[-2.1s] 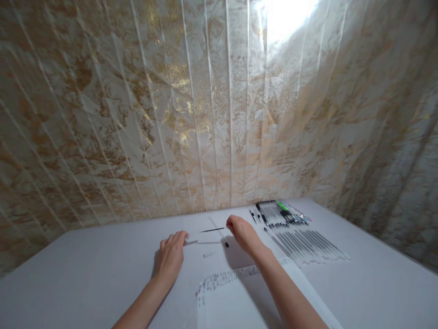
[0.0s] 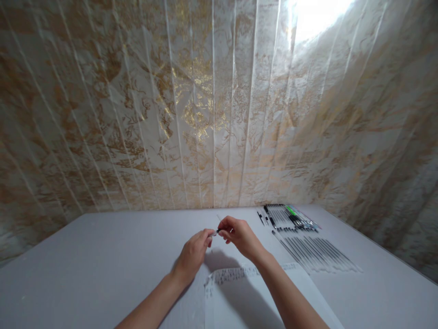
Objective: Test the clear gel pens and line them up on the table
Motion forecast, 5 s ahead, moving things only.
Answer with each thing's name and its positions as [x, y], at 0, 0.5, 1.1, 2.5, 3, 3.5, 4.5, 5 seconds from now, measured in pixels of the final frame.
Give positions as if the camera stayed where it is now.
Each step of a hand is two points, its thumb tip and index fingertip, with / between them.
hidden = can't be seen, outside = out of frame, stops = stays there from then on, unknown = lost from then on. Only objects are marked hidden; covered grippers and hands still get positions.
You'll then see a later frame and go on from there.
clear gel pen barrel: [213, 235] [213, 234] [213, 236] [207, 220] [239, 226] [239, 278] [236, 287] [238, 287]
black pen end plug: [218, 231] hidden hidden [209, 209] [254, 217] [257, 273] [252, 283] [254, 283]
left hand: [210, 238]/[216, 238] [211, 238]/[216, 235] [211, 239]/[217, 238] [212, 223]/[215, 220] [216, 254]/[223, 250] [212, 267]/[212, 273] [206, 280]/[209, 285] [207, 280]/[209, 284]
right hand: [221, 233]/[220, 232] [216, 229]/[219, 236] [217, 229]/[220, 242] [208, 238]/[205, 235] [228, 227]/[223, 236] [223, 287]/[223, 288] [217, 294]/[220, 300] [219, 294]/[222, 299]

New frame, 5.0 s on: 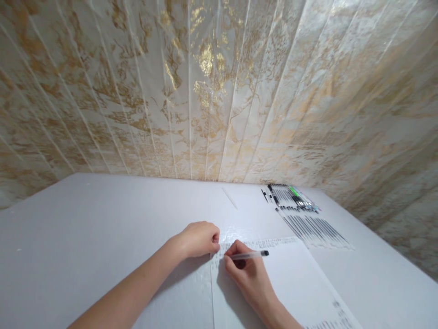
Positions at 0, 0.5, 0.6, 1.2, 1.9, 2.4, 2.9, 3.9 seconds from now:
clear gel pen barrel: [247, 255] [260, 253] [266, 250] [257, 243] [265, 243] [347, 205] [338, 231] hidden
black pen end plug: [265, 253] [286, 264] [293, 263] [285, 246] [284, 232] [347, 189] hidden hidden
clear gel pen barrel: [230, 198] [230, 198] [230, 198] [230, 198] [230, 198] [230, 198] [230, 198] [222, 209]
left hand: [214, 246]/[215, 250] [219, 238]/[228, 219] [225, 237]/[234, 211] [235, 248]/[248, 221] [269, 278]/[270, 242] [248, 279]/[257, 244] [250, 240]/[255, 226] [210, 213]/[222, 212]
right hand: [227, 259]/[231, 264] [238, 244]/[234, 244] [245, 240]/[241, 238] [241, 243]/[236, 244] [251, 256]/[250, 262] [342, 211]/[329, 214] [337, 221]/[332, 226] [251, 193]/[253, 190]

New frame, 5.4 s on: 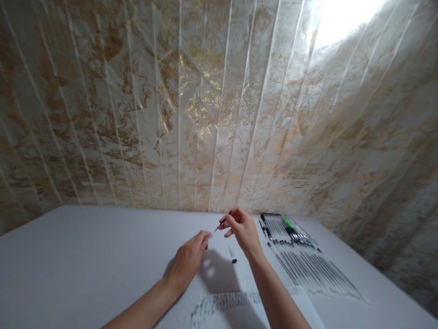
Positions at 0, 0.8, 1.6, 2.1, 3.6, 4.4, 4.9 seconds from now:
clear gel pen barrel: [208, 237] [212, 238] [213, 240] [214, 240] [209, 239] [202, 227] [268, 201]
black pen end plug: [234, 260] hidden [220, 239] hidden hidden [209, 222] [296, 172]
left hand: [204, 242]/[211, 241] [209, 242]/[214, 240] [210, 244]/[215, 245] [210, 244]/[216, 245] [207, 243]/[213, 241] [209, 229]/[212, 227] [231, 251]/[242, 250]

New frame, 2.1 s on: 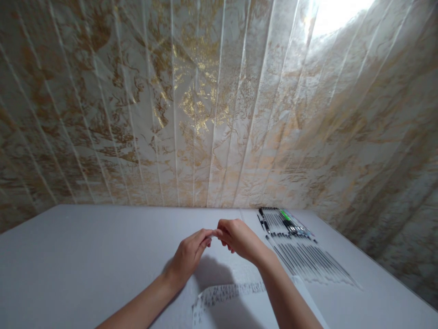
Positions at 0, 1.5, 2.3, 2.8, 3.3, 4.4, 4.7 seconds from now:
clear gel pen barrel: [213, 235] [208, 234] [201, 222] [268, 194] [235, 300] [233, 310] [234, 309]
black pen end plug: hidden hidden [207, 218] [294, 164] [255, 296] [253, 309] [253, 309]
left hand: [208, 239]/[214, 239] [205, 238]/[212, 236] [207, 225]/[210, 222] [230, 245]/[241, 243] [202, 274]/[203, 283] [195, 289]/[191, 299] [194, 289]/[191, 300]
right hand: [215, 232]/[218, 242] [211, 226]/[213, 235] [213, 225]/[208, 233] [253, 198]/[248, 213] [224, 311]/[218, 308] [208, 313]/[211, 322] [209, 312]/[213, 321]

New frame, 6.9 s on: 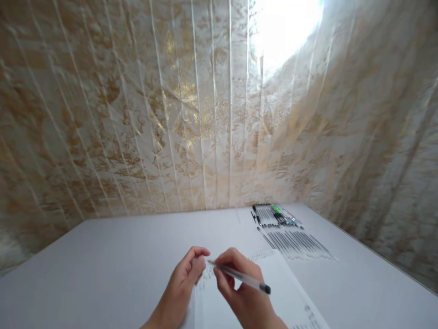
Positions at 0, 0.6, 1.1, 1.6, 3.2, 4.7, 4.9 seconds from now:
clear gel pen barrel: [240, 276] [230, 268] [261, 222] [325, 238] hidden hidden hidden
black pen end plug: [265, 289] [248, 289] [269, 199] [315, 227] hidden hidden hidden
clear pen cap: [197, 252] [208, 244] [254, 242] hidden hidden hidden hidden
left hand: [204, 257]/[207, 254] [209, 234]/[212, 229] [231, 246]/[236, 239] [236, 311]/[241, 282] [224, 283]/[228, 275] [217, 234]/[219, 232] [213, 231]/[214, 234]
right hand: [218, 269]/[218, 275] [218, 257]/[214, 262] [260, 224]/[255, 232] [327, 239]/[326, 241] [236, 215]/[240, 212] [225, 232]/[216, 227] [231, 228]/[226, 225]

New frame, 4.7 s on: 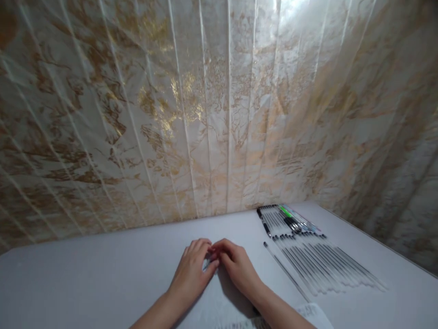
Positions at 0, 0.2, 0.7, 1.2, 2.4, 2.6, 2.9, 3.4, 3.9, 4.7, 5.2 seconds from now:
clear gel pen barrel: hidden hidden [214, 259] hidden [198, 240] [200, 244] [209, 240] [225, 233] [228, 237] [218, 250] [216, 247]
black ink refill: hidden [217, 261] hidden hidden [218, 238] [214, 242] [218, 239] [224, 233] [227, 237] [221, 243] [217, 247]
black pen end plug: [255, 310] [255, 310] [255, 310] [255, 310] [255, 310] [255, 310] [255, 310] [227, 274] [204, 244] [220, 251] hidden
left hand: [214, 261]/[216, 256] [207, 255]/[208, 260] [208, 258]/[209, 263] [202, 263]/[209, 262] [191, 243]/[198, 244] [197, 247]/[205, 248] [210, 256]/[217, 233] [258, 313]/[258, 310] [212, 247]/[216, 248] [212, 248]/[215, 269] [207, 248]/[212, 257]
right hand: [225, 257]/[212, 252] [233, 249]/[225, 244] [225, 257]/[222, 257] [218, 263]/[215, 263] [232, 236]/[234, 243] [228, 240]/[227, 244] [214, 256]/[212, 254] [235, 231]/[236, 235] [232, 235]/[236, 237] [219, 253]/[221, 255] [235, 233]/[237, 233]

